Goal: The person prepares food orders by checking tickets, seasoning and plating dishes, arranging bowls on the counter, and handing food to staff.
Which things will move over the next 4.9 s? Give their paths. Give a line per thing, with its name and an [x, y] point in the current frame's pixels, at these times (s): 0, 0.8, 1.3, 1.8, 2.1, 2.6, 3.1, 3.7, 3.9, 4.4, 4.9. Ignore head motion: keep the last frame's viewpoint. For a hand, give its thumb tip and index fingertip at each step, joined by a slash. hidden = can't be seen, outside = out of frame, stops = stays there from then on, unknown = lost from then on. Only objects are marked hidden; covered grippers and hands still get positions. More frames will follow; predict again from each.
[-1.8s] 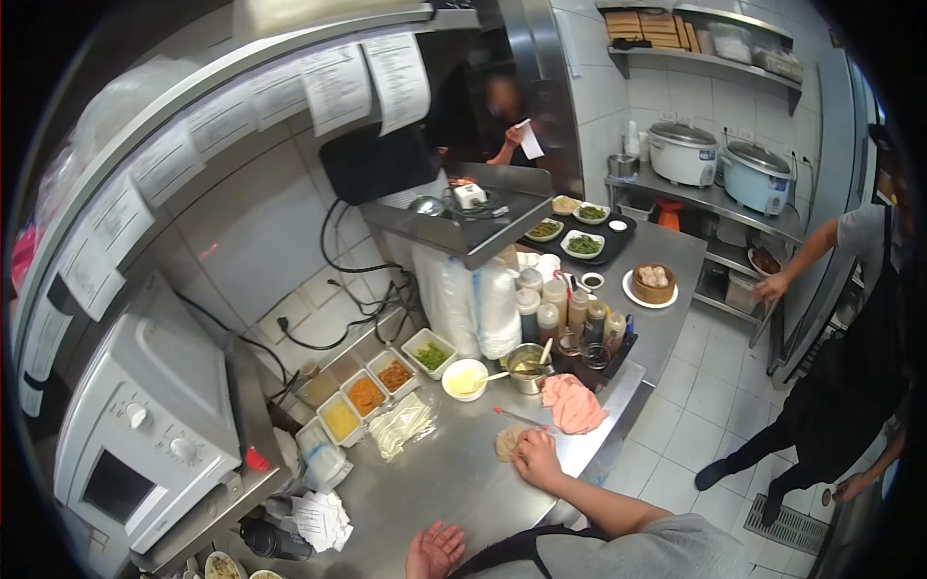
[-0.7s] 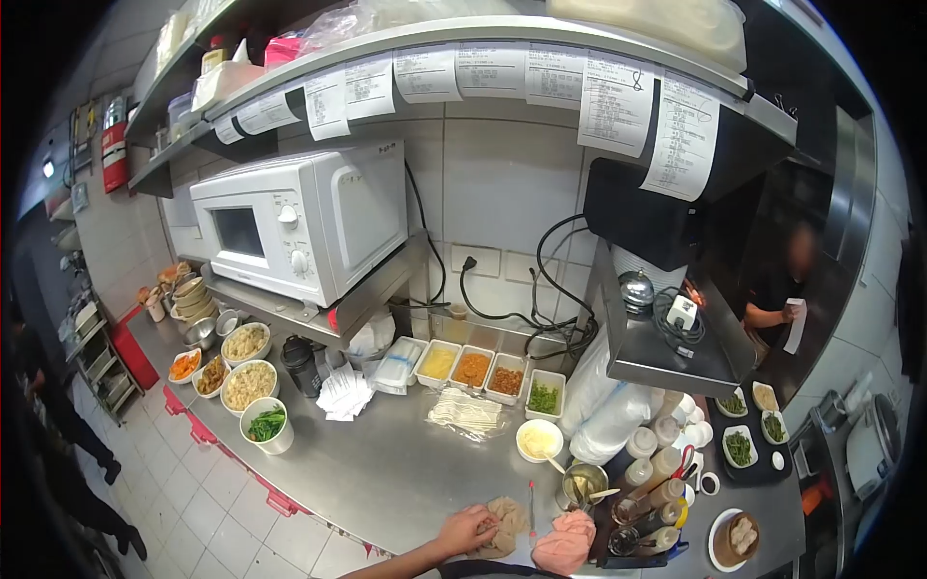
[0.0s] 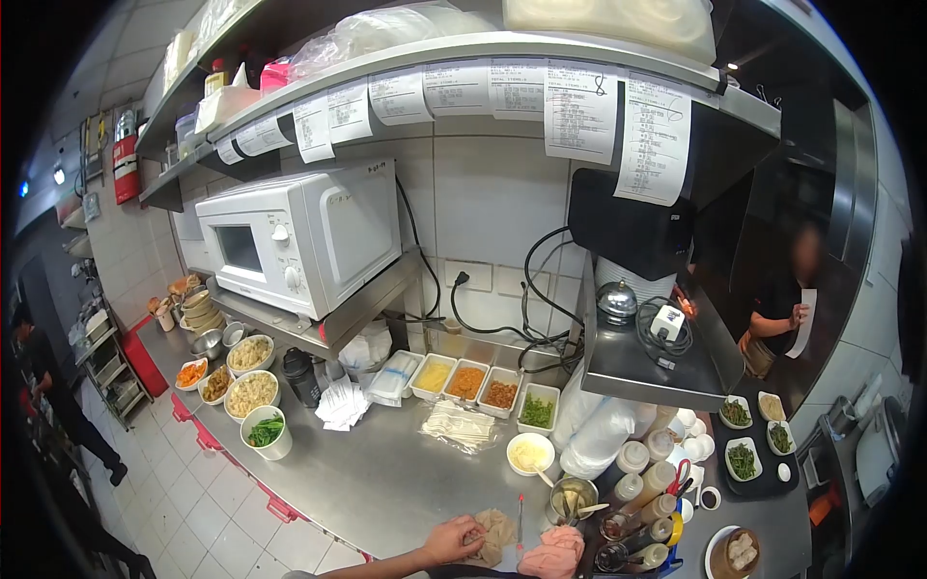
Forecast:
bamboo steamer of dumplings on white plate: [736, 553] hidden hidden [568, 566] [448, 518] [411, 480] [414, 468] stops
brown cloth: [491, 536] [480, 537] [454, 538] [425, 537] [425, 537] [425, 537] [472, 533] [475, 536] [479, 537] stops
right hand: [551, 525]/[560, 517] [591, 537]/[603, 533] unknown

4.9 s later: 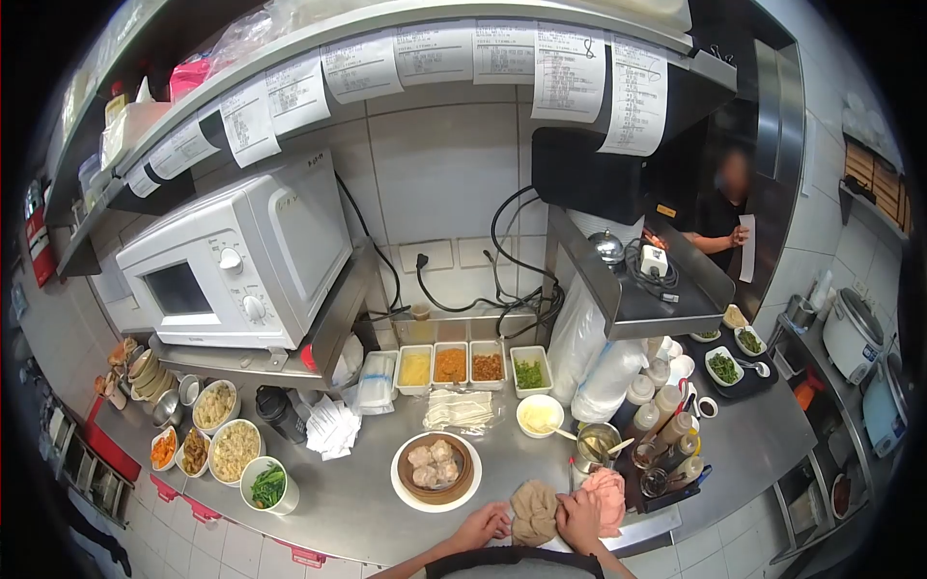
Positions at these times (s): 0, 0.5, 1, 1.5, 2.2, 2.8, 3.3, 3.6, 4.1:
brown cloth: [533, 512] [536, 513] [521, 518] [521, 520] [509, 514] [514, 517] [515, 519] [513, 518] [499, 516]
left hand: [501, 515]/[508, 514] [517, 526]/[519, 525] [508, 516]/[503, 521] [511, 527]/[496, 527] [492, 520]/[497, 517] [505, 524]/[507, 516] [506, 526]/[500, 523] [507, 531]/[509, 518] [469, 551]/[468, 535]

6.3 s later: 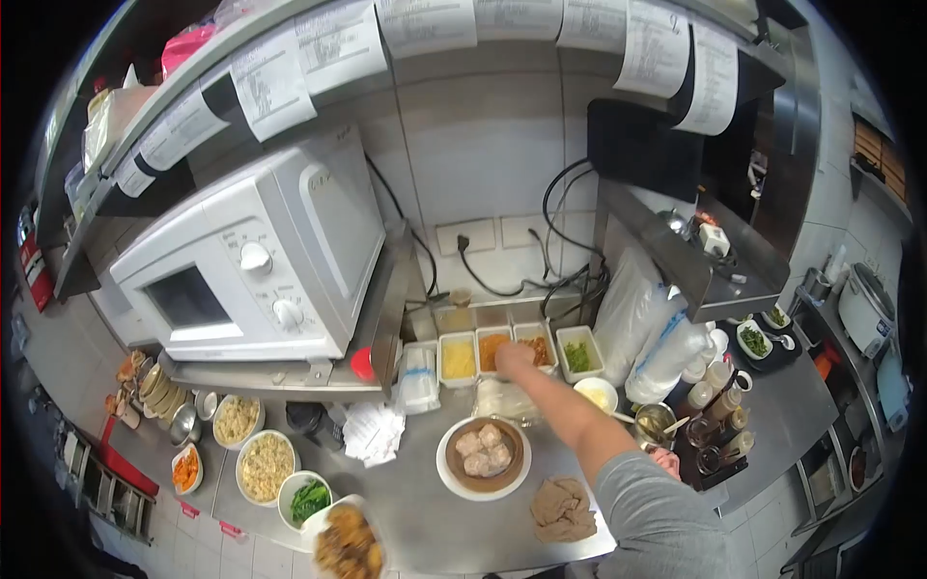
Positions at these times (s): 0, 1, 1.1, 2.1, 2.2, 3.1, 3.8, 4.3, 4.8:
white square dish of brown glazed meat: [346, 543] [479, 453] [482, 456] [576, 469] [573, 465] [572, 462] [571, 464] [603, 461] [658, 462]
left hand: outside/[338, 576] [435, 485]/[449, 478] [438, 485]/[453, 481] [534, 487]/[540, 488] [535, 484]/[541, 485] [542, 482]/[540, 475] [537, 478]/[542, 479] [557, 480]/[565, 477] [606, 481]/[614, 467]
right hand: [503, 360]/[504, 358] [516, 358]/[519, 361] [509, 363]/[514, 364] [581, 403]/[583, 401] [584, 398]/[584, 398] [565, 409]/[565, 408] [571, 436]/[570, 430] [707, 428]/[704, 421] [711, 436]/[709, 433]

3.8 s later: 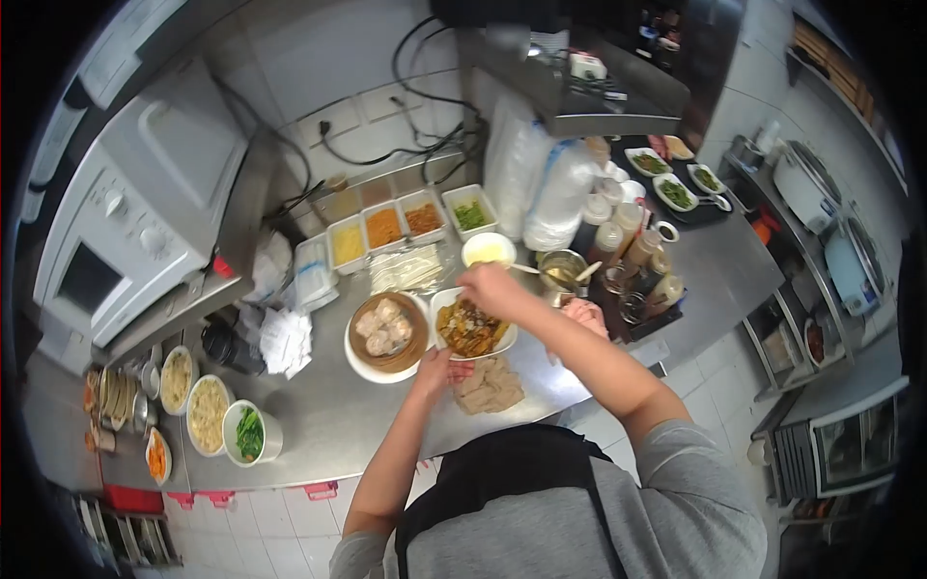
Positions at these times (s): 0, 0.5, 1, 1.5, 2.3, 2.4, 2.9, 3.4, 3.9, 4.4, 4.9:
white square dish of brown glazed meat: [472, 324] [497, 316] [553, 308] [547, 299] [528, 297] [514, 300] [493, 313] [482, 322] [475, 343] [471, 334] [476, 329]
metal tongs: hidden hidden hidden hidden hidden hidden hidden hidden [552, 277] [550, 294] [541, 297]
long metal spoon: hidden hidden [622, 278] [665, 266] [664, 266] [656, 268] hidden hidden hidden hidden hidden
left hand: [446, 347]/[454, 348] [461, 344]/[471, 340] [511, 337]/[519, 321] [507, 327]/[515, 307] [490, 331]/[500, 316] [471, 332]/[481, 316] [451, 351]/[461, 332] [440, 360]/[447, 334] [437, 380]/[438, 352] [437, 368]/[433, 338] [441, 364]/[445, 338]
right hand: [461, 292]/[460, 286] [623, 272]/[618, 266] [631, 282]/[628, 279] [677, 255]/[677, 252] [680, 257]/[680, 250] [667, 263]/[663, 262] [627, 276]/[622, 269] [593, 369]/[587, 357] [568, 290]/[572, 286] [572, 295]/[578, 287] [569, 300]/[567, 295]

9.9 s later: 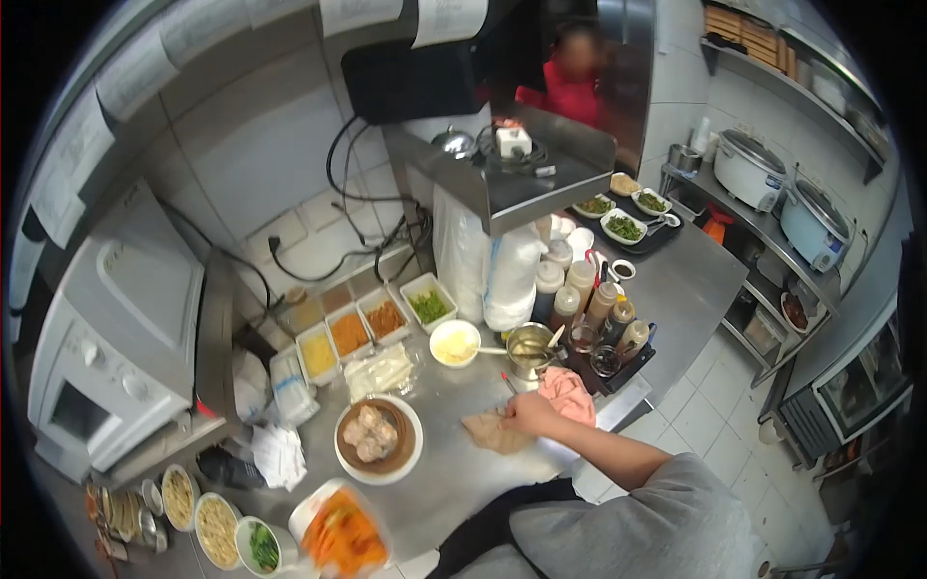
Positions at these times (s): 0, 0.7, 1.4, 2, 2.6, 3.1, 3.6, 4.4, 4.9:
brown cloth: hidden [458, 412] [518, 422] stops
white square dish of orange food: hidden [459, 469] [456, 465] [466, 444] [530, 401] [544, 386] [543, 378] [368, 431] [333, 411]
long metal spoon: hidden hidden hidden hidden [614, 336] [576, 340] [579, 334] hidden hidden

